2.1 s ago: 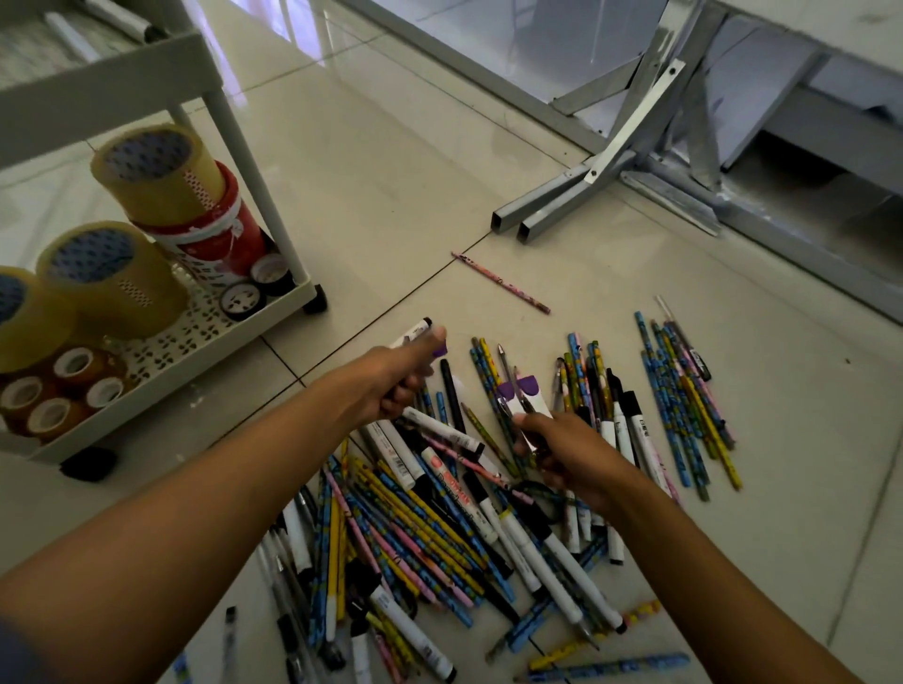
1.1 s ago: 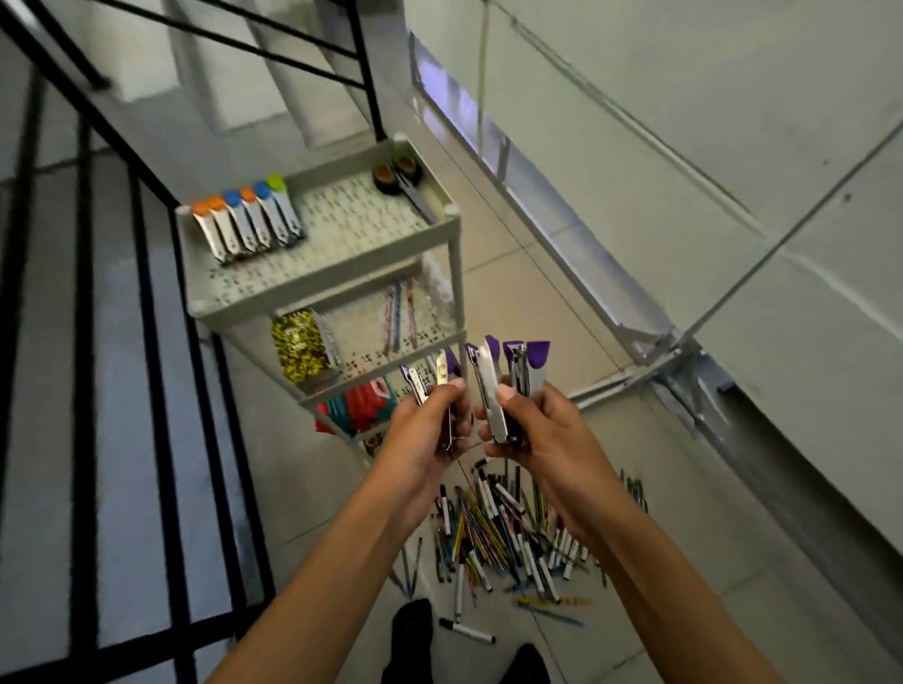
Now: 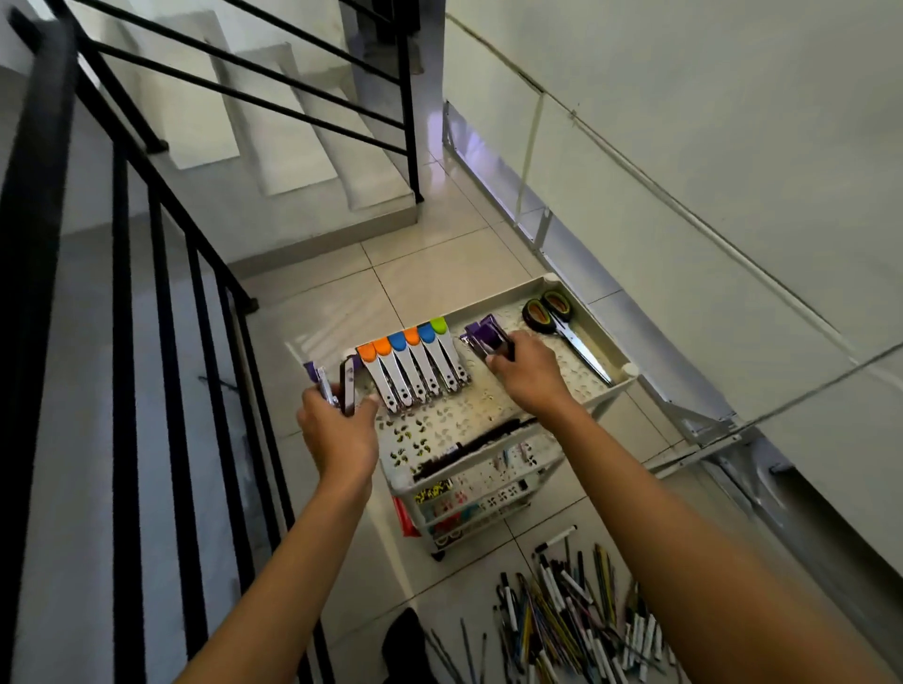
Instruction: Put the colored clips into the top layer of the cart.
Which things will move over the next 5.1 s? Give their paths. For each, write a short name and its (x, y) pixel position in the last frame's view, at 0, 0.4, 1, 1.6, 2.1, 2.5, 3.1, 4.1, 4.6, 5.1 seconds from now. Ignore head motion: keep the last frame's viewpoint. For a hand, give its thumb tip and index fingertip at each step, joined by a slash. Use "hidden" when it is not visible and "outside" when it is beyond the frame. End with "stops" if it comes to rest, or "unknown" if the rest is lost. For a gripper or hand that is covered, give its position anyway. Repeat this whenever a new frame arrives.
purple-tipped metal clips, larger bunch: (488, 338) (470, 336) stops
purple-tipped metal clips, smaller bunch: (333, 385) (336, 392) (342, 392) (342, 393) (342, 359) (424, 344) (503, 311) (493, 323) stops
left hand: (369, 391)/(339, 389) (367, 394)/(350, 394) (370, 394)/(356, 392) (369, 395)/(358, 393) (344, 356)/(363, 361) (387, 327)/(461, 339) (373, 383)/(337, 352) (373, 406)/(343, 368) (373, 405)/(345, 367) (363, 404)/(349, 385)
right hand: (489, 352)/(496, 354) (466, 345)/(475, 342) (473, 337)/(488, 358) (478, 345)/(484, 326) (473, 340)/(480, 316) (419, 361)/(436, 337) (507, 329)/(508, 316) (495, 346)/(501, 329) (449, 386)/(448, 371) (468, 376)/(468, 365)

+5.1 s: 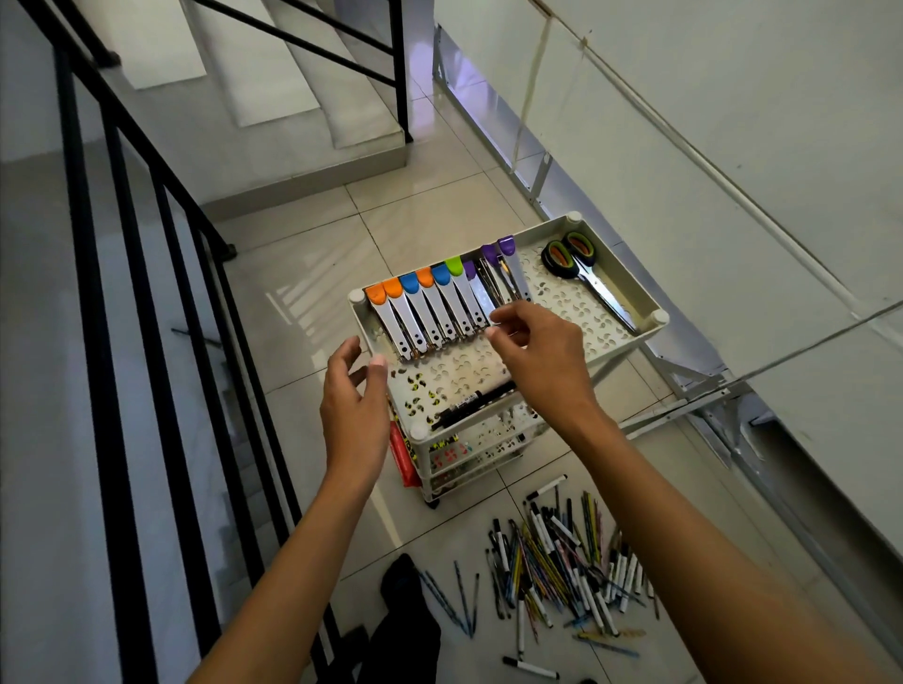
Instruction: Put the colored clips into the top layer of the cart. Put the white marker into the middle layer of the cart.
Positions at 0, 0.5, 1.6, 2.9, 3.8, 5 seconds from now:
bunch of white markers with black caps: hidden hidden (498, 537) (523, 603) (538, 509) (554, 482)
bunch of white markers, one yellow-tipped: hidden hidden (532, 593) (529, 659) (560, 524) (564, 550)
left hand: (376, 356)/(358, 334) (427, 565)/(423, 546) (507, 546)/(490, 540) (526, 614)/(518, 614) (545, 521)/(529, 514) (552, 490)/(544, 476)
right hand: (492, 326)/(492, 313) (618, 515)/(608, 495) (527, 593)/(536, 586) (533, 668)/(530, 648) (559, 529)/(566, 529) (561, 552)/(566, 545)

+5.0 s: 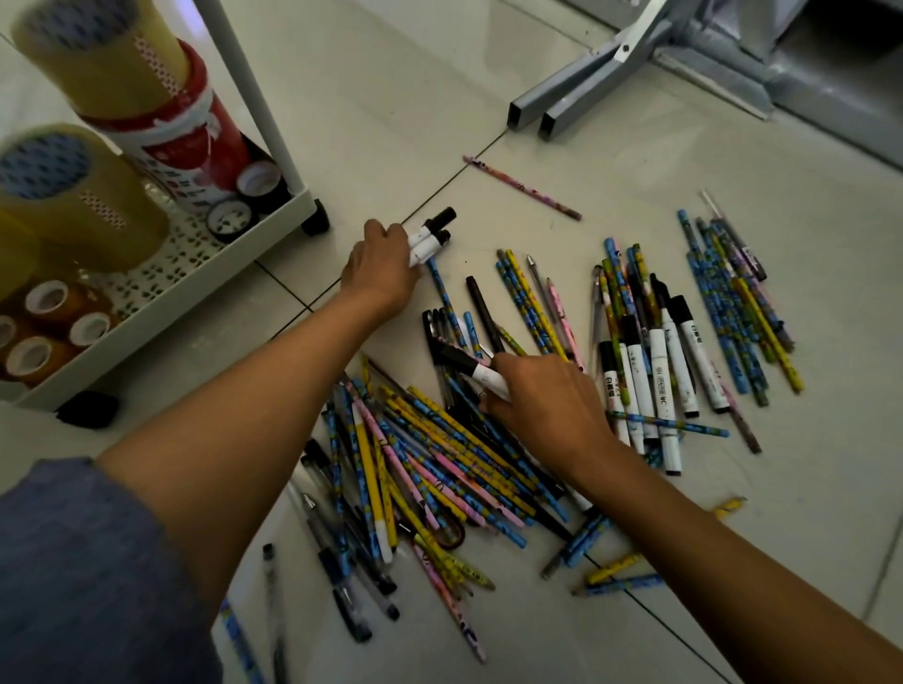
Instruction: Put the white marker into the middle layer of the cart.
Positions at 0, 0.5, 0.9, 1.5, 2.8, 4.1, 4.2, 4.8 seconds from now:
bunch of white markers with black caps: (423, 244) (437, 247) (516, 363) (527, 374) (519, 439) (455, 447) (449, 446) (291, 260)
bunch of white markers, one yellow-tipped: (487, 378) (574, 353) (613, 410) (593, 447) (627, 454) (544, 473) (543, 468) (425, 244)
left hand: (423, 264)/(398, 243) (453, 284)/(428, 279) (530, 388)/(501, 381) (535, 395)/(504, 376) (551, 418)/(538, 412) (489, 424)/(463, 397) (485, 425)/(462, 398) (342, 251)/(318, 255)
right hand: (479, 384)/(489, 364) (556, 352)/(559, 383) (581, 448)/(598, 424) (581, 471)/(601, 440) (610, 476)/(630, 448) (527, 485)/(555, 458) (529, 484)/(555, 458) (382, 242)/(401, 190)

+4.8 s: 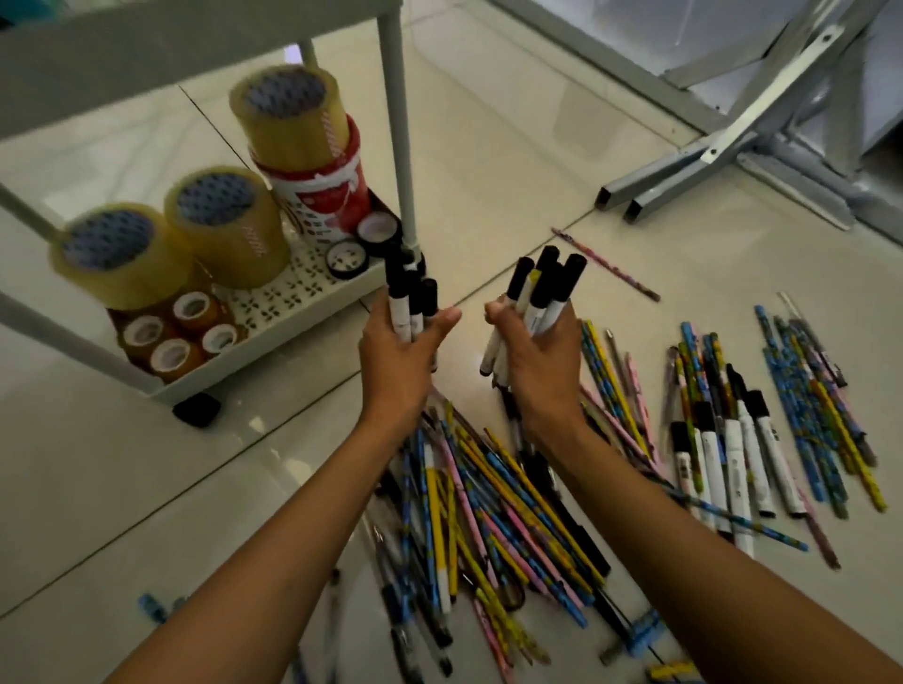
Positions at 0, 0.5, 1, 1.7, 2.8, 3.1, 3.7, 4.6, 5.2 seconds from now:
bunch of white markers with black caps: (409, 306) (404, 308) (332, 134) outside outside outside outside outside outside
bunch of white markers, one yellow-tipped: (533, 310) (471, 314) (463, 172) outside outside outside (256, 17) (291, 44) (315, 32)
left hand: (457, 306)/(430, 304) (433, 313)/(413, 287) (386, 147)/(383, 145) outside (182, 9)/outside outside (147, 5)/outside outside outside
right hand: (496, 304)/(518, 260) (437, 313)/(454, 289) (411, 146)/(413, 128) outside outside outside outside outside outside

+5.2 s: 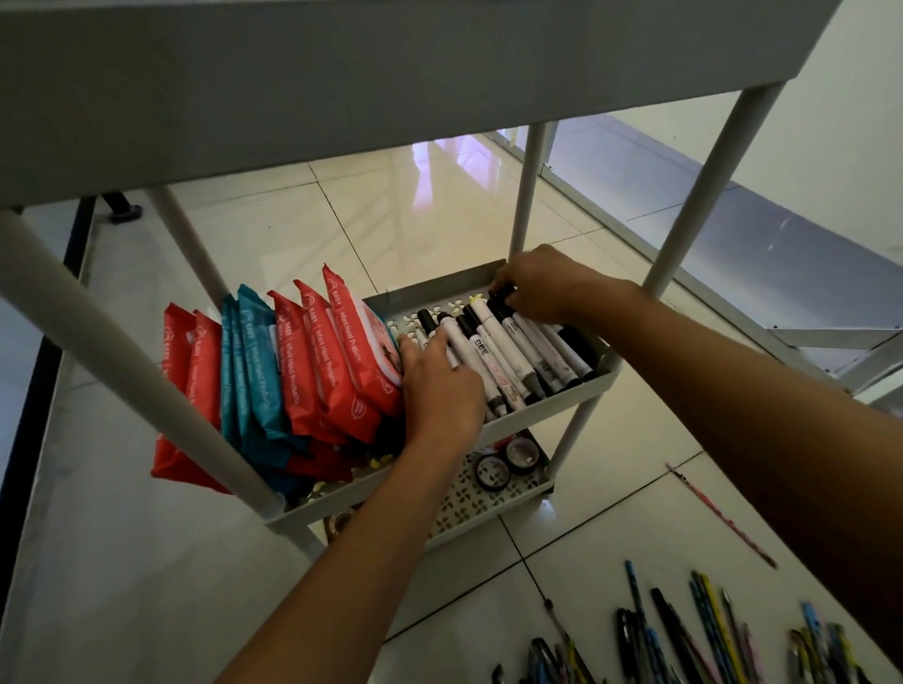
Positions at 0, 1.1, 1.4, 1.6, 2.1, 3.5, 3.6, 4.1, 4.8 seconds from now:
bunch of white markers with black caps: (454, 355) (474, 366) (474, 366) (474, 366) hidden hidden hidden hidden hidden
left hand: (450, 371)/(441, 315) (495, 346)/(487, 302) (660, 541)/(686, 537) outside outside outside outside outside outside
right hand: (511, 289)/(492, 290) (541, 296)/(526, 288) (738, 535)/(723, 524) outside outside outside outside outside outside

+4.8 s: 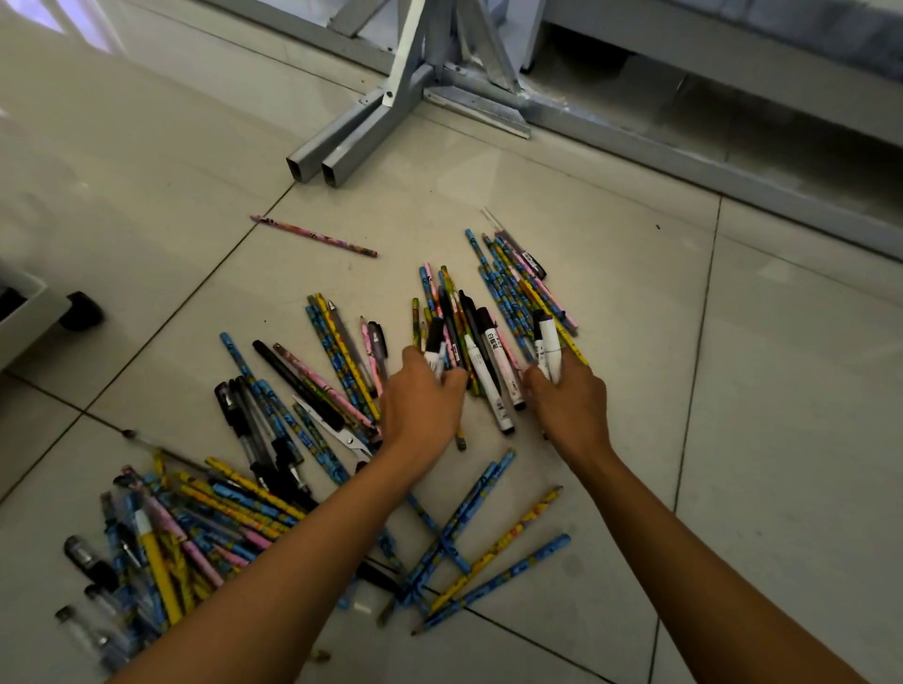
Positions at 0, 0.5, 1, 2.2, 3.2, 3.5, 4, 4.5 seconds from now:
small bunch of white markers: (436, 360) (475, 354) (459, 367) (418, 364) outside outside outside outside
bunch of white markers, one purple-tipped: (547, 350) (509, 356) (546, 356) (499, 328) hidden outside outside outside
left hand: (452, 364)/(434, 373) (489, 368)/(467, 370) (478, 369)/(464, 385) (436, 345)/(433, 317) outside outside outside outside
right hand: (534, 362)/(539, 358) (503, 373)/(520, 369) (519, 377)/(522, 379) (471, 331)/(463, 325) unknown

